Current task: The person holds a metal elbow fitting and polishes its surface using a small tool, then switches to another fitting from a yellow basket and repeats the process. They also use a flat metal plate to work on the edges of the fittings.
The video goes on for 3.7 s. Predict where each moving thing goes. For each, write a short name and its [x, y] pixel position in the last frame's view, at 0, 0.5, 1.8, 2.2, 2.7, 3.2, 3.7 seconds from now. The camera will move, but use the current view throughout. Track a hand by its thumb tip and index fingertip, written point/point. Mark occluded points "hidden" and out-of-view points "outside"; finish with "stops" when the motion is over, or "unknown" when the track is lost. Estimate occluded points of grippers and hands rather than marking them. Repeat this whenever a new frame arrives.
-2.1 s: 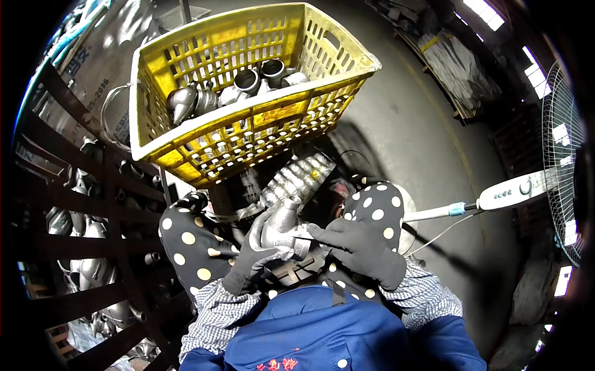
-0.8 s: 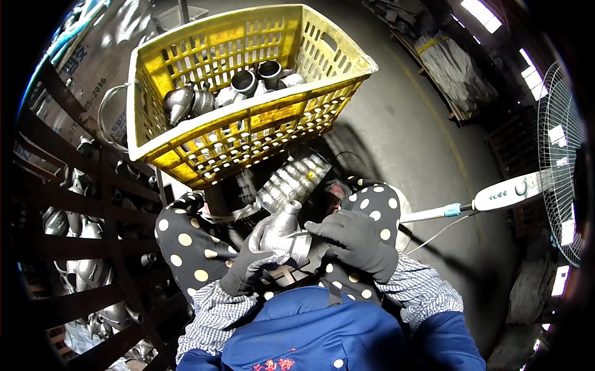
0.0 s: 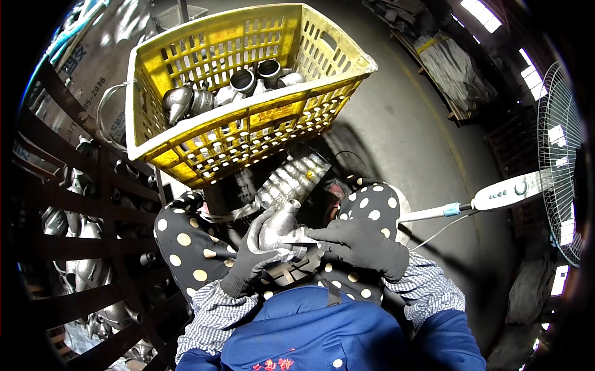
silver metal elbow fitting: [282, 234] [282, 232] [284, 240] [286, 239] [288, 239] [294, 244] [302, 255]
small flat metal file: [301, 241] [300, 244] [300, 218] [304, 217] [311, 208] [314, 202] [322, 208]
left hand: [284, 254]/[269, 211] [284, 253]/[268, 210] [288, 257]/[284, 221] [291, 259]/[285, 220] [282, 255]/[291, 222] [290, 255]/[289, 224] [288, 240]/[297, 229]
right hand: [328, 249]/[311, 232] [328, 252]/[310, 236] [294, 240]/[299, 201] [299, 241]/[301, 201] [302, 232]/[300, 193] [300, 223]/[294, 207] [303, 227]/[300, 213]

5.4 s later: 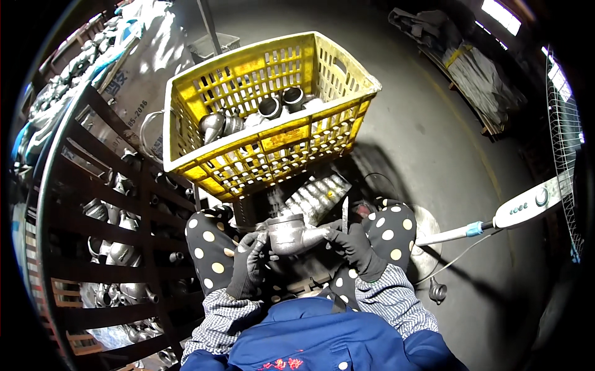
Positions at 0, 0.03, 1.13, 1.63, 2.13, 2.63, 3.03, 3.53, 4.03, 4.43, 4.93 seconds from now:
silver metal elbow fitting: [294, 99] [294, 99] [294, 99] [294, 99] [294, 99] [294, 99] [294, 99] [293, 102] [297, 74] [262, 159] [301, 243]
small flat metal file: [345, 215] [342, 216] [341, 210] [350, 201] [353, 202] [346, 194] [303, 205] [297, 208] [292, 211] [329, 185] [321, 213]
left hand: [260, 235]/[264, 231] [260, 233]/[263, 230] [130, 223]/[127, 215] [268, 227]/[280, 205] [293, 243]/[302, 239] [254, 159]/[262, 141] [276, 108]/[279, 99] [296, 109]/[293, 107] [289, 66]/[289, 64] [232, 140]/[235, 139] [285, 242]/[288, 239]
right hand: [326, 229]/[321, 228] [326, 230]/[321, 229] [340, 214]/[339, 210] [354, 208]/[357, 208] [352, 216]/[356, 217] [349, 205]/[340, 205] [320, 214]/[307, 212] [313, 222]/[305, 223] [312, 217]/[300, 214] [328, 192]/[314, 187] [315, 231]/[313, 220]

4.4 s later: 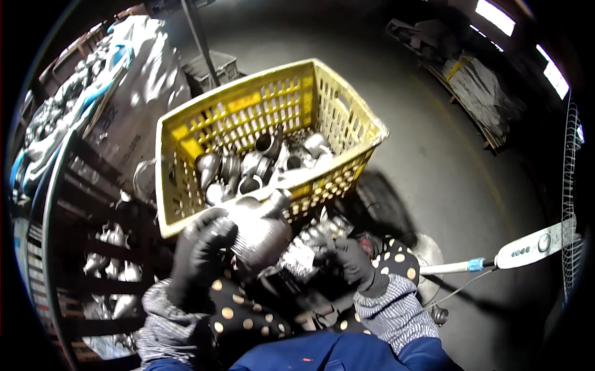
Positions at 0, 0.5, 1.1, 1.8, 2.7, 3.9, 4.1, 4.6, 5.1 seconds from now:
silver metal elbow fitting: [258, 232] [302, 298] [300, 293] [301, 285] [302, 317] [283, 284] [284, 286] [283, 284] [284, 294]
small flat metal file: [329, 245] [322, 270] [331, 269] [336, 258] [323, 271] [318, 296] [315, 297] [298, 292] [301, 285]
left hand: [225, 218]/[229, 211] [287, 297]/[290, 293] [285, 294]/[291, 286] [287, 308]/[296, 282] [276, 272]/[300, 274] [258, 269]/[288, 265] [261, 271]/[290, 268] [259, 273]/[289, 268] [265, 274]/[289, 269]
right hand: [328, 253]/[314, 246] [316, 288]/[314, 275] [318, 288]/[312, 278] [327, 274]/[322, 270] [305, 294]/[300, 285] [297, 311]/[295, 296] [295, 313]/[291, 297] [298, 309]/[295, 290] [299, 296]/[297, 275]

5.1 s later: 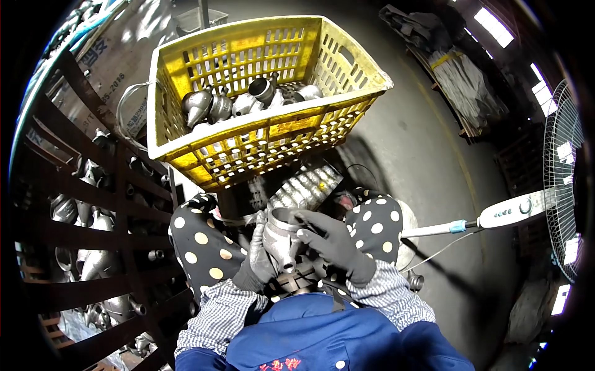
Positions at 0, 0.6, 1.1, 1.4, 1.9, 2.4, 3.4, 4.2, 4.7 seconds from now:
silver metal elbow fitting: [283, 237] [303, 254] [297, 257] [296, 256] [296, 256] [298, 258] [297, 258] [300, 260] [301, 237]
small flat metal file: [306, 223] [317, 207] [307, 225] [306, 246] [303, 247] [308, 250] [311, 253] [312, 225] [318, 235]
left hand: [259, 217]/[283, 212] [287, 246]/[290, 232] [281, 253]/[285, 250] [279, 251]/[284, 248] [282, 252]/[286, 249] [283, 255]/[287, 251] [282, 255]/[286, 251] [284, 258]/[289, 254] [292, 248]/[291, 235]
right hand: [303, 235]/[301, 211] [310, 237]/[300, 219] [326, 243]/[316, 220] [340, 255]/[322, 238] [335, 256]/[319, 241] [339, 256]/[324, 244] [339, 258]/[326, 247] [309, 248]/[305, 225] [311, 251]/[313, 227]

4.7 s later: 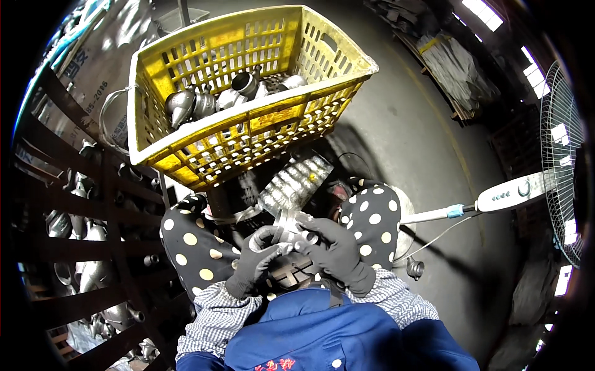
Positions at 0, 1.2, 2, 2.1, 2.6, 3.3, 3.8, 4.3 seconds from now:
silver metal elbow fitting: [291, 232] [271, 228] [261, 229] [262, 230] stops
small flat metal file: [308, 229] [294, 236] [281, 234] [282, 234] [293, 241] [283, 235] stops
left hand: [283, 244]/[282, 231] [240, 218]/[273, 209] [230, 221]/[256, 209] [232, 222]/[257, 210] [235, 219]/[262, 210] stops
right hand: [302, 246]/[303, 221] [284, 256]/[282, 235] [307, 250]/[291, 231] [309, 249]/[292, 233] [312, 242]/[299, 237] [314, 246]/[295, 231] [312, 242]/[292, 227] [313, 246]/[294, 232]

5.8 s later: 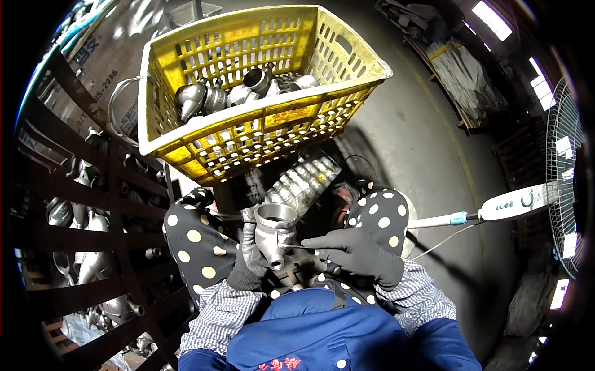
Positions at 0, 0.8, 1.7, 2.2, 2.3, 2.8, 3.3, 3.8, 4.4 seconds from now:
small flat metal file: [296, 246] [292, 223] [340, 209] [312, 233] [298, 238] [302, 254] [317, 233] [317, 216] [306, 243]
left hand: [241, 214]/[271, 209] [253, 221]/[278, 210] [250, 218]/[281, 208] [253, 220]/[279, 211] [249, 218]/[273, 208] [252, 222]/[270, 208] [251, 219]/[275, 210] [255, 213]/[272, 208] [254, 215]/[261, 204]
right hand: [323, 252]/[308, 238] [295, 247]/[287, 220] [321, 227]/[314, 213] [309, 244]/[302, 226] [303, 249]/[295, 230] [318, 261]/[298, 248] [315, 243]/[307, 228] [312, 229]/[312, 206] [302, 253]/[301, 231]

